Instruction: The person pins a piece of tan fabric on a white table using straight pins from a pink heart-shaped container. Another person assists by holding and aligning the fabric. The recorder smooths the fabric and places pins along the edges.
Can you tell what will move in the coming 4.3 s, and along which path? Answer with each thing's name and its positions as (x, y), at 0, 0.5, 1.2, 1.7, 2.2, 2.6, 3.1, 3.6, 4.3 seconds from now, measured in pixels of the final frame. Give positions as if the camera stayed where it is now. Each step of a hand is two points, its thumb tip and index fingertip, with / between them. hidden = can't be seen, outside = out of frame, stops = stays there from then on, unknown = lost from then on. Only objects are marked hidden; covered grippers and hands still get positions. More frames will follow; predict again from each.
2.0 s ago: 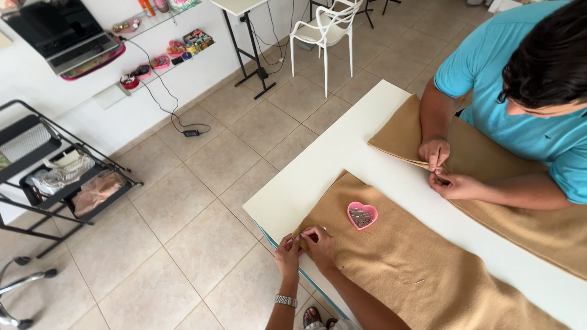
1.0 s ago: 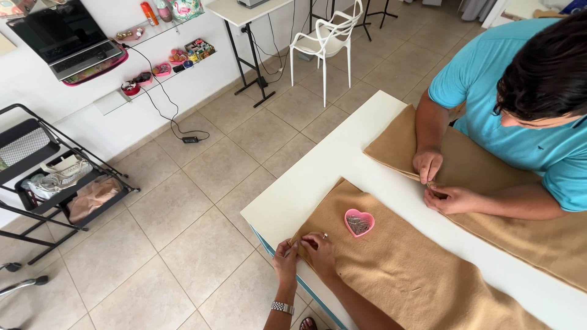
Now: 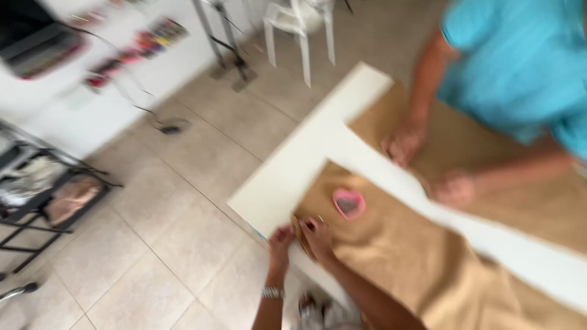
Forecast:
tan fabric trouser piece: (427, 270) (455, 287) (431, 282) (441, 277) (462, 296) (469, 295) (469, 295) (469, 295) (514, 323)
left hand: (294, 228)/(291, 225) (297, 229)/(296, 226) (295, 228)/(293, 226) (309, 241)/(307, 224) (335, 238)/(327, 216) (363, 311)/(355, 284) (313, 314)/(300, 293) (341, 289)/(334, 268) (421, 275)/(414, 256)
right hand: (301, 220)/(301, 222) (305, 221)/(304, 219) (299, 222)/(299, 223) (365, 255)/(358, 241) (411, 282)/(415, 269) (391, 233)/(393, 237) (359, 225)/(363, 225) (401, 231)/(403, 219) outside

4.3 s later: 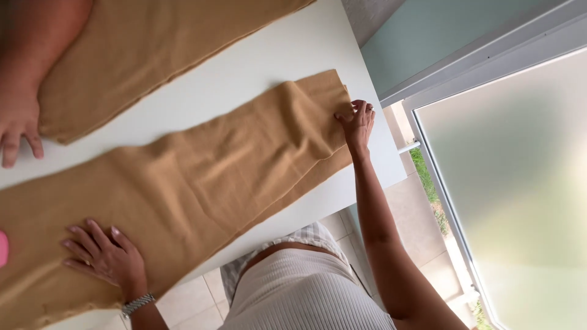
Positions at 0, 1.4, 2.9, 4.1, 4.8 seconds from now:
tan fabric trouser piece: (170, 202) (183, 205) (221, 184) (127, 255) (65, 287)
left hand: (112, 230)/(88, 222) (155, 217)/(129, 205) (346, 130)/(344, 107) (168, 275)/(141, 272) (43, 291)/(4, 294)
right hand: (336, 118)/(353, 106) (363, 106)/(376, 103) (378, 147)/(386, 124) (154, 174)/(137, 165) outside

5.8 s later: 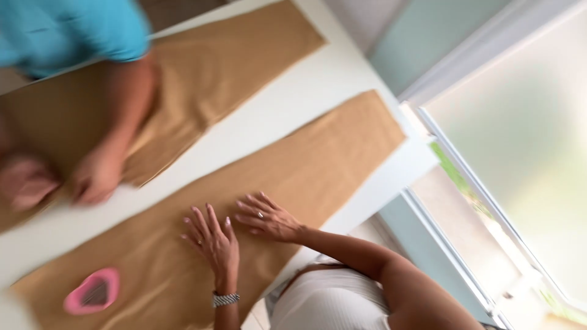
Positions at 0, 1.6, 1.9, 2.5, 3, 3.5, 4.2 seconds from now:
tan fabric trouser piece: (220, 229) (258, 201) (269, 206) (250, 219) (242, 218) (254, 222) (242, 225)
left hand: (224, 222)/(205, 209) (384, 186)/(388, 172) (288, 237)/(264, 237) (225, 317)/(237, 317) (223, 326)/(232, 324) (228, 273)/(203, 272) (236, 263)/(211, 258)
right hand: (252, 229)/(239, 214) (414, 130)/(415, 120) (354, 141)/(347, 134) (193, 249)/(169, 242) (187, 254)/(162, 249) (186, 255)/(163, 248) (188, 250)/(167, 242)

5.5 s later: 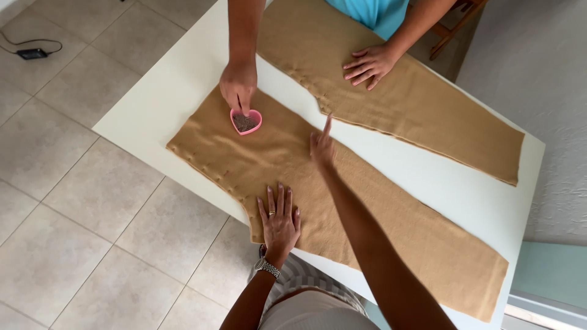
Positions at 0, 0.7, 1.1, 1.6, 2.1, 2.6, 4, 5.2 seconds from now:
left hand: (297, 210)/(290, 190) (299, 210)/(289, 187) (300, 211)/(290, 186) (299, 212)/(289, 186) (299, 211)/(290, 186) (299, 211)/(290, 187) (299, 212)/(291, 188) (295, 217)/(297, 202)
right hand: (311, 135)/(327, 116) (297, 97)/(292, 71) (269, 86)/(266, 61) (282, 96)/(286, 75) (274, 102)/(279, 78) (276, 104)/(278, 78) (276, 98)/(286, 72) (263, 87)/(284, 67)

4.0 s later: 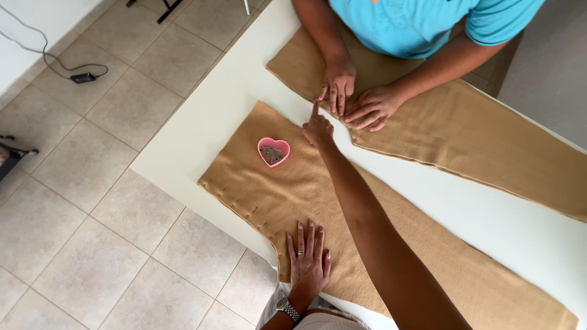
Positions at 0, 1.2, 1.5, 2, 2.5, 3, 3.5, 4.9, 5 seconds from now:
left hand: (330, 253)/(322, 228) (326, 256)/(328, 240) (325, 254)/(328, 239) (325, 252)/(330, 241) (321, 251)/(330, 241) (324, 254)/(332, 242) (325, 253)/(333, 243) (356, 294)/(361, 270) (355, 294)/(361, 270)
right hand: (307, 125)/(318, 99) (294, 115)/(316, 93) (328, 152)/(337, 128) (400, 219)/(406, 203) (399, 219)/(403, 201) (398, 221)/(403, 203) (402, 219)/(405, 200) (403, 221)/(410, 200) (402, 222)/(413, 201)

